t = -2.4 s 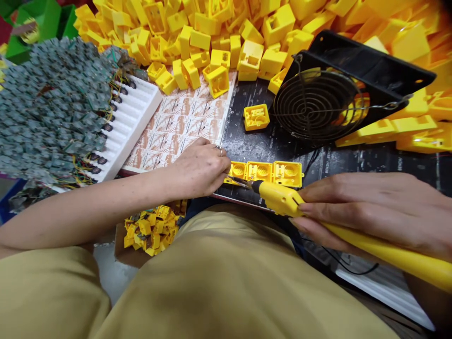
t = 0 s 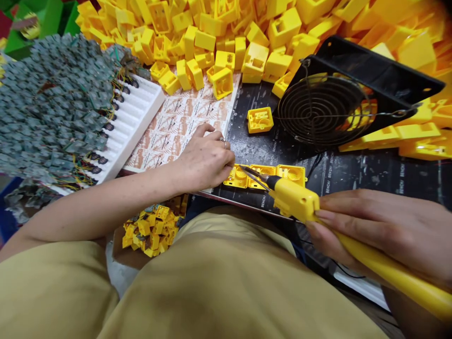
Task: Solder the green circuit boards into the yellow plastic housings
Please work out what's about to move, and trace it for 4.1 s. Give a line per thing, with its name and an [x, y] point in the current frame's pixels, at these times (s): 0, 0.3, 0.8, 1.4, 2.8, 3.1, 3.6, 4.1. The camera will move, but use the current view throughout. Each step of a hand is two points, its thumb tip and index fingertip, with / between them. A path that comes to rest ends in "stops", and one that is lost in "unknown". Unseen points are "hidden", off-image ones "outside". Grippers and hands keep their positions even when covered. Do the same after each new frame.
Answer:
yellow soldering gun: [300, 202] [297, 201] [340, 169] [296, 159] [301, 153] [270, 146] [244, 151] [247, 158]
yellow plastic housing: [237, 176] [237, 176] [237, 176] [257, 176] [238, 172] [232, 170] [229, 174] [229, 175]
yellow plastic housing: [261, 176] [261, 176] [261, 176] [279, 184] [255, 176] [246, 175] [237, 182] [238, 189]
yellow plastic housing: [291, 175] [291, 175] [291, 175] hidden [277, 181] hidden hidden hidden
green circuit board: hidden hidden hidden hidden hidden [91, 39] [192, 120] [206, 129]
left hand: [228, 163]/[221, 169] [229, 164]/[222, 169] [225, 190]/[231, 163] [231, 143]/[238, 113] unknown
right hand: [307, 220]/[309, 227] [306, 217]/[307, 219] [292, 204]/[292, 190] [266, 187]/[268, 178] [266, 178]/[266, 162] [243, 182]/[241, 159] [230, 188]/[224, 167] [230, 199]/[223, 178]

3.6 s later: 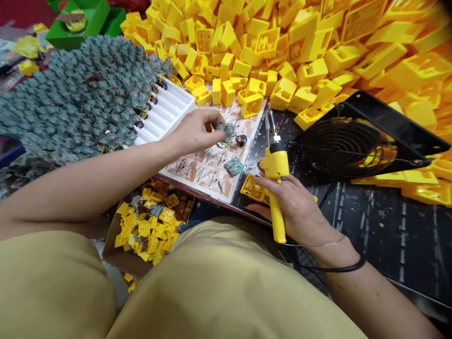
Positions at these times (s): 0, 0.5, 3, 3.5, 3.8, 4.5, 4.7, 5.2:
yellow soldering gun: [276, 169] [279, 175] [310, 226] [314, 224] [300, 222] [325, 215] [323, 216] [326, 222]
yellow plastic housing: [267, 196] [268, 204] [284, 194] stops
green circuit board: [225, 131] [238, 143] stops
left hand: [222, 135]/[224, 131] [196, 172]/[189, 168] [239, 184]/[234, 185] [239, 185]/[234, 185] [239, 185]/[234, 186] [242, 180]/[238, 183] [241, 180]/[236, 181] [240, 183]/[235, 186]
right hand: [254, 201]/[255, 180] [253, 211]/[254, 191] [321, 242]/[320, 244] [313, 245]/[329, 248] [306, 243]/[318, 244] [322, 231]/[350, 202] [325, 230]/[356, 203] [329, 236]/[356, 210]

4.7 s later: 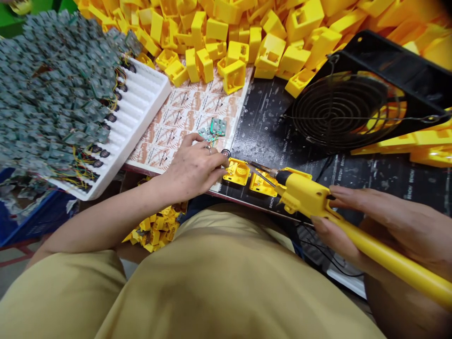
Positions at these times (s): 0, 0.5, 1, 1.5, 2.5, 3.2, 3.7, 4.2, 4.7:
yellow soldering gun: [308, 198] [312, 204] [286, 210] [307, 208] [298, 200] [321, 183] [339, 169] [325, 140] [310, 111]
yellow plastic housing: [263, 183] [263, 183] [263, 183] [263, 183] [263, 183] [263, 183] [263, 183] [266, 167] [268, 152]
yellow plastic housing: [299, 175] [299, 175] [299, 175] [299, 175] [299, 175] [299, 175] [299, 175] [294, 181] [291, 185]
left hand: [225, 167]/[222, 168] [224, 170]/[221, 173] [225, 169]/[218, 172] [224, 169]/[218, 173] [226, 161]/[221, 165] [228, 162]/[221, 165] [228, 157]/[223, 154] [198, 142]/[215, 133] [209, 132]/[213, 134]
right hand: [313, 212]/[342, 182] [317, 218]/[342, 189] [292, 230]/[304, 228] [320, 231]/[325, 233] [307, 219]/[309, 206] unknown

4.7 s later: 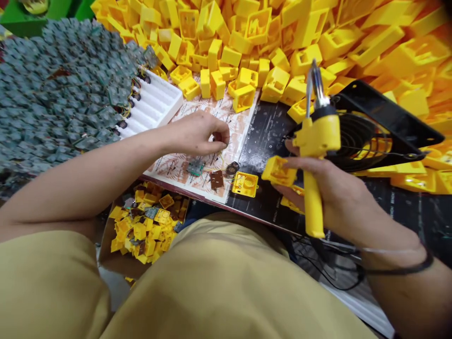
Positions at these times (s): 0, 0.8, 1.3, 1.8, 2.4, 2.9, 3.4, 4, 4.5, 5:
yellow soldering gun: [318, 139] [280, 137] [307, 142] [318, 186] [296, 186] [318, 184] [296, 186] [318, 184] [319, 181] hidden
yellow plastic housing: [278, 170] [255, 164] [250, 163] stops
left hand: [220, 146]/[222, 147] [211, 160]/[215, 162] [233, 148]/[238, 152] [241, 151]/[238, 155] [241, 151]/[237, 155] [242, 152]/[237, 154] [241, 150]/[237, 154] [241, 151]/[236, 153] [225, 132]/[226, 135] [235, 150]/[236, 154]
right hand: [275, 187]/[275, 166] [259, 176]/[258, 157] [272, 180]/[275, 165] [319, 201]/[342, 178] [293, 201]/[303, 205] [314, 196]/[332, 200] [291, 197]/[307, 201] [320, 197]/[334, 189] [318, 192]/[349, 164] unknown

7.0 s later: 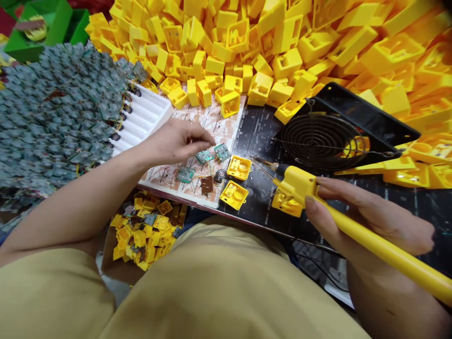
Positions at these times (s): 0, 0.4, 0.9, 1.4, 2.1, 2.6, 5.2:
yellow soldering gun: [301, 186] [303, 189] [308, 189] [305, 193] [281, 196] [285, 196] [268, 179]
left hand: [212, 147]/[217, 147] [229, 161]/[229, 162] [204, 152]/[208, 153] [228, 162]/[227, 166] [231, 161]/[223, 168] [230, 162]/[222, 168] [205, 183]/[206, 184]
right hand: [308, 195]/[316, 179] [311, 197]/[315, 182] [316, 199]/[323, 185] [314, 200]/[317, 185] [283, 207]/[298, 212] [287, 209]/[300, 212] [246, 208]/[246, 198]

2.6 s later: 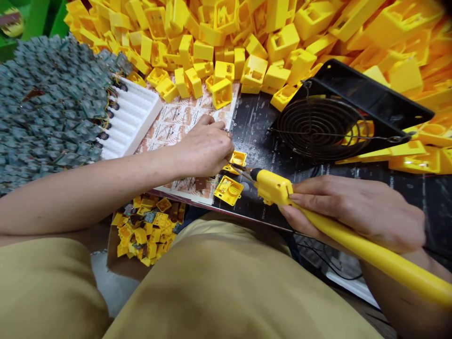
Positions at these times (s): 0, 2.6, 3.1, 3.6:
yellow soldering gun: [278, 190] [262, 173] [272, 197] [286, 228]
left hand: [223, 157]/[215, 163] [197, 179]/[199, 180] [219, 181]/[221, 184] [222, 178]/[220, 183]
right hand: [280, 204]/[294, 208] [240, 203]/[239, 194] unknown

